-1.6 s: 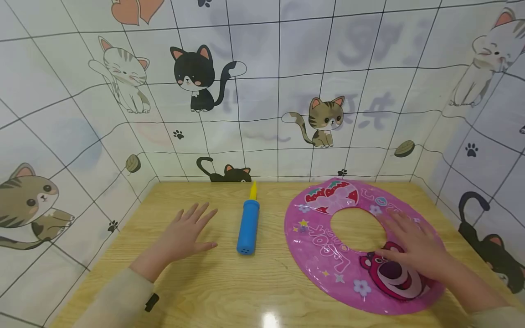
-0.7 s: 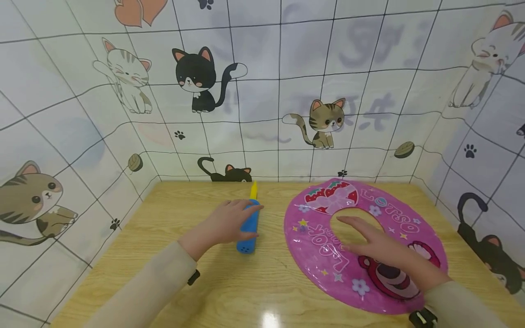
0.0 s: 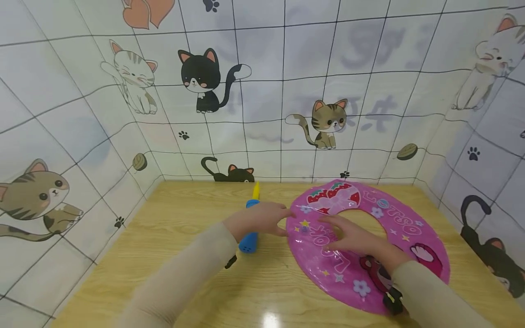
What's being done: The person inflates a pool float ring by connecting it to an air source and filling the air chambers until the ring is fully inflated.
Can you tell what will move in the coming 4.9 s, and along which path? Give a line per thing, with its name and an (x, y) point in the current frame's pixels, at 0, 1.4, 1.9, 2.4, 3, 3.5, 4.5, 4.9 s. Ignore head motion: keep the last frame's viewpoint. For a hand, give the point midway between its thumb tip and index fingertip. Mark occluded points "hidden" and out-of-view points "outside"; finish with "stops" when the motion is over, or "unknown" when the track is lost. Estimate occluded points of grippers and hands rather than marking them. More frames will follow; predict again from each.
left hand: (296, 226) (312, 233) (307, 231) (305, 231) (305, 228) (307, 229) (308, 229) (302, 231)
right hand: (324, 232) (320, 240) (319, 240) (319, 240) (319, 240) (314, 226) (309, 231) (307, 231)

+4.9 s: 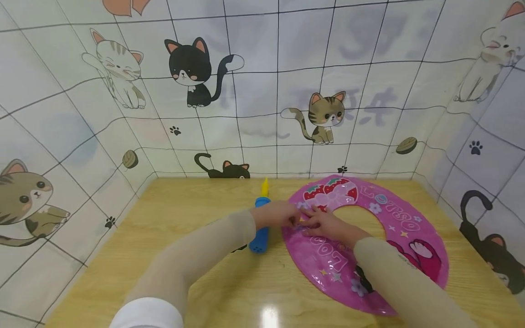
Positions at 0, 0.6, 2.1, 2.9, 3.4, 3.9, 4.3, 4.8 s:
pink inflatable pool ring: (364, 251) (366, 252) (352, 260) (352, 262) (347, 260) (346, 253) stops
left hand: (299, 229) (296, 236) (257, 229) (270, 242) (282, 262) (287, 275) (294, 282) (302, 300)
right hand: (304, 229) (305, 233) (297, 240) (316, 273) (324, 283) (343, 275) (362, 272) (380, 270)

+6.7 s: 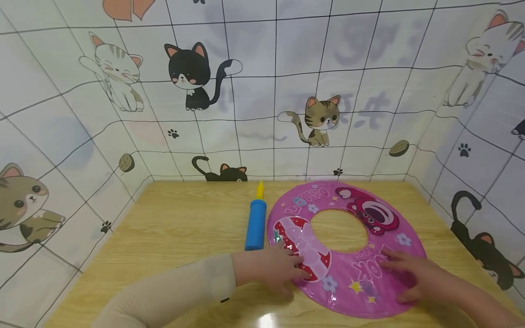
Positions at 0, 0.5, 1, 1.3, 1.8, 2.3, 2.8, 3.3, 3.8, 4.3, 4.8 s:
blue hand pump with yellow nozzle: (256, 221) (256, 221) (256, 221) (256, 221) (256, 221) (256, 224) (259, 225) (267, 235) (263, 237) (263, 238) (277, 233)
left hand: (304, 289) (304, 297) (294, 274) (280, 258) (257, 240) (260, 234) (265, 240) (275, 248) (267, 230) (266, 229) (278, 229)
right hand: (388, 282) (392, 275) (393, 267) (373, 260) (334, 251) (308, 253) (302, 256) (302, 255) (303, 256) (301, 256) (297, 250)

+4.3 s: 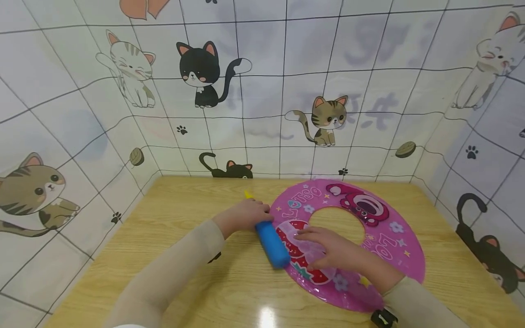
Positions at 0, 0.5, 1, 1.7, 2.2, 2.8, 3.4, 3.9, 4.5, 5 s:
pink inflatable pool ring: (345, 251) (344, 250) (344, 250) (344, 250) (344, 250) (342, 251) (326, 251) (299, 250) (274, 246) (262, 245)
blue hand pump with yellow nozzle: (267, 234) (281, 229) (294, 229) (315, 236) (348, 244) (379, 251) (376, 255) (378, 254) (376, 253) (381, 253)
left hand: (270, 226) (282, 226) (298, 230) (304, 238) (297, 242) (294, 238) (279, 246) (254, 251) (234, 256) (231, 266)
right hand: (304, 253) (300, 246) (309, 240) (331, 243) (367, 251) (401, 259) (397, 263) (399, 263) (398, 262) (405, 262)

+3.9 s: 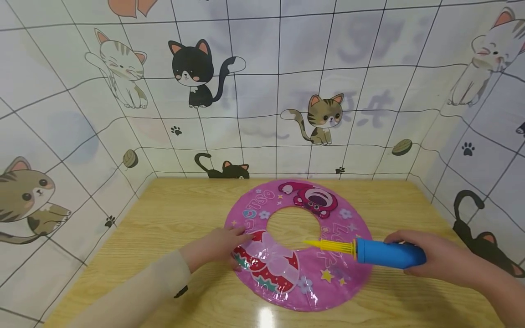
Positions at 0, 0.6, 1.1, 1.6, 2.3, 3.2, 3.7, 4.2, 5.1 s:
pink inflatable pool ring: (297, 251) (271, 247) (260, 247) stops
blue hand pump with yellow nozzle: (377, 253) (375, 252) (380, 253) (382, 253) (383, 254) (380, 253) (380, 249) (377, 245) (372, 240)
left hand: (252, 253) (231, 258) (228, 268) (227, 259) (231, 256) (290, 246) (310, 248) (314, 250) (314, 249)
right hand: (398, 261) (397, 261) (403, 261) (407, 262) (407, 263) (403, 262) (404, 257) (400, 252) (395, 245)

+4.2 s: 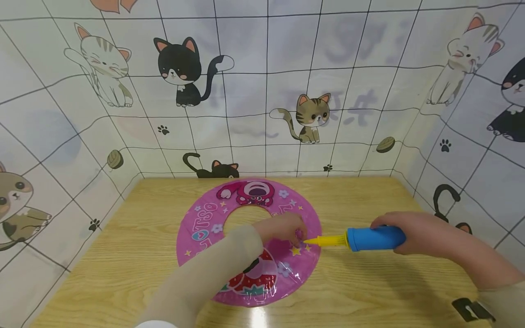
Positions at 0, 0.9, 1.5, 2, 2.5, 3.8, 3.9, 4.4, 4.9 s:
pink inflatable pool ring: (249, 247) (249, 247) (249, 247) (249, 247) (249, 248) (249, 248) (249, 248) (245, 247) (230, 247)
blue hand pump with yellow nozzle: (364, 239) (360, 234) (350, 225) (345, 224) (348, 226) (340, 225) (343, 227) (346, 233) (328, 239)
right hand: (386, 245) (382, 238) (372, 222) (365, 220) (368, 225) (358, 221) (361, 225) (366, 236) (348, 242)

